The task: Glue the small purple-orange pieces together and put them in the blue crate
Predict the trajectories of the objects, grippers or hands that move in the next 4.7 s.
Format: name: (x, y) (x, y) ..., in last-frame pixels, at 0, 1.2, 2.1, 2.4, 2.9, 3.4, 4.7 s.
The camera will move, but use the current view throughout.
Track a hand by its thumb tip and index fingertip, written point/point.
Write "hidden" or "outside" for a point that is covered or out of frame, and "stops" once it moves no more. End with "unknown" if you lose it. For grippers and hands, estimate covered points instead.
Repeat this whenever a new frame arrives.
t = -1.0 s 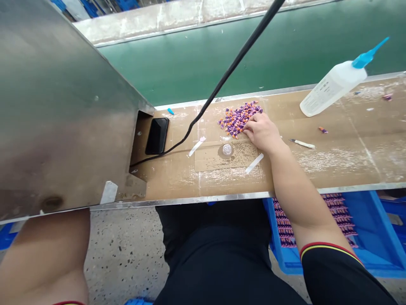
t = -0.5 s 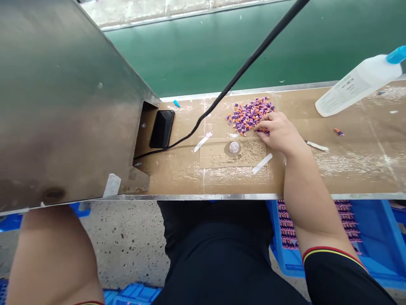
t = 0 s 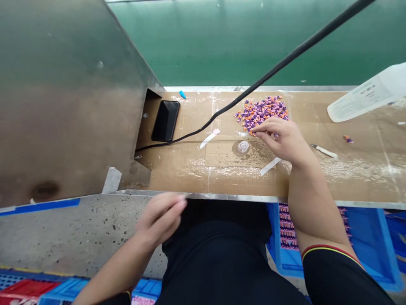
small purple-orange piece: (252, 132) (246, 140) (239, 142) (238, 141) (235, 144) (234, 138) (243, 143)
left hand: (183, 207)/(191, 197) (234, 140)/(233, 137) (234, 139)/(233, 138) (231, 135)/(233, 138) (232, 135)/(233, 138) (229, 135)/(230, 139) (225, 132)/(227, 135)
right hand: (257, 133)/(251, 134) (248, 141)/(245, 142) (239, 142)/(239, 142) (239, 141)/(240, 143) (238, 144)/(232, 144) (234, 141)/(231, 139) (246, 145)/(241, 147)

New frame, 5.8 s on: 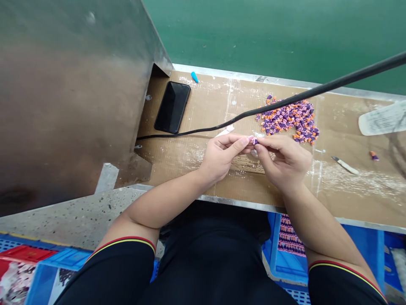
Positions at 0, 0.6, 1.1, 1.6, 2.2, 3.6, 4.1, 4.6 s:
small purple-orange piece: (256, 141) (255, 144) (259, 143) (304, 154) (306, 181) (370, 241) hidden hidden
small pink disc: (251, 140) (253, 143) (255, 143) (300, 152) (302, 179) hidden hidden hidden
left hand: (252, 140)/(250, 141) (254, 148)/(258, 145) (257, 150)/(260, 143) (254, 146)/(260, 138) (257, 149)/(255, 142) (267, 161)/(266, 160) (267, 156)/(259, 150) (262, 153)/(257, 149)
right hand: (256, 146)/(253, 144) (253, 148)/(256, 147) (257, 149)/(256, 146) (304, 157)/(300, 155) (303, 184)/(306, 177) (357, 233)/(357, 238) (342, 256)/(342, 257) unknown

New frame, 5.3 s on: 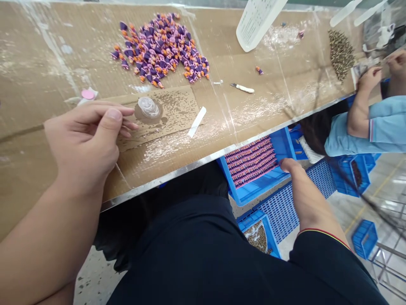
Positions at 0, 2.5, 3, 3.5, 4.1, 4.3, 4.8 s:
small purple-orange piece: hidden (143, 97) (140, 98) (130, 78) (125, 76) (113, 84) (100, 89)
small pink disc: hidden hidden hidden hidden hidden (88, 93) (95, 98)
right hand: (277, 168)/(279, 166) (149, 97)/(144, 103) (146, 100)/(145, 106) (135, 81)/(136, 86) (120, 72)/(125, 77) (108, 80)/(114, 85) (87, 78)/(107, 90)

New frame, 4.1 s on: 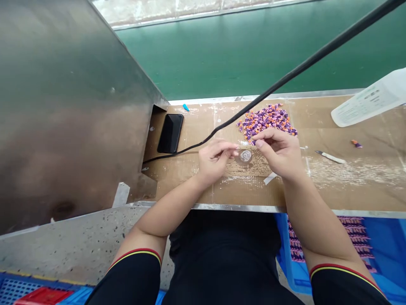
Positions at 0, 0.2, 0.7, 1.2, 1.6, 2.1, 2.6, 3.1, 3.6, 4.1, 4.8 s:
small purple-orange piece: (254, 142) (248, 146) (243, 148) (242, 146) (236, 147) (235, 148) (236, 149) (235, 148) (235, 151) (237, 153) (247, 152)
small pink disc: hidden (236, 148) (233, 148) (233, 147) (230, 145) (231, 148) (234, 147) (233, 147) (233, 151) (233, 152) (228, 145)
left hand: (237, 149)/(240, 148) (235, 150)/(239, 148) (236, 152)/(235, 145) (234, 147)/(234, 148) (231, 146)/(232, 147) (232, 151)/(233, 149) (233, 158)/(235, 148) (234, 158)/(235, 148) (236, 158)/(236, 147) (235, 158)/(235, 150) (231, 149)/(229, 142)
right hand: (254, 141)/(252, 142) (248, 145)/(246, 146) (243, 145)/(243, 147) (242, 145)/(241, 147) (236, 150)/(234, 149) (236, 153)/(234, 150) (234, 154)/(234, 152) (235, 154)/(235, 152) (237, 154)/(233, 152) (238, 156)/(235, 154) (249, 154)/(246, 155)

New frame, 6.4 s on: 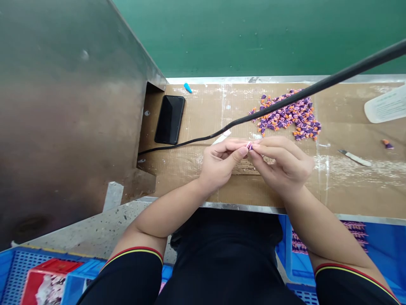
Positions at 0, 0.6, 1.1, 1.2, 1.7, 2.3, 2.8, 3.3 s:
small purple-orange piece: (251, 147) (252, 147) (286, 149) (297, 166) (300, 183) (396, 242) (372, 258) (369, 249)
small pink disc: (247, 147) (250, 146) (282, 148) (293, 165) (296, 183) hidden hidden hidden
left hand: (249, 151)/(249, 148) (248, 154)/(252, 147) (247, 150)/(251, 144) (249, 153)/(255, 148) (257, 157)/(255, 152) (269, 165)/(259, 158) (263, 159)/(258, 155) (257, 156)/(258, 153)
right hand: (250, 153)/(252, 151) (251, 152)/(253, 154) (286, 152)/(283, 151) (297, 166)/(293, 168) (303, 185)/(302, 174) (382, 239)/(381, 236) (375, 264)/(371, 259) (367, 254)/(361, 250)

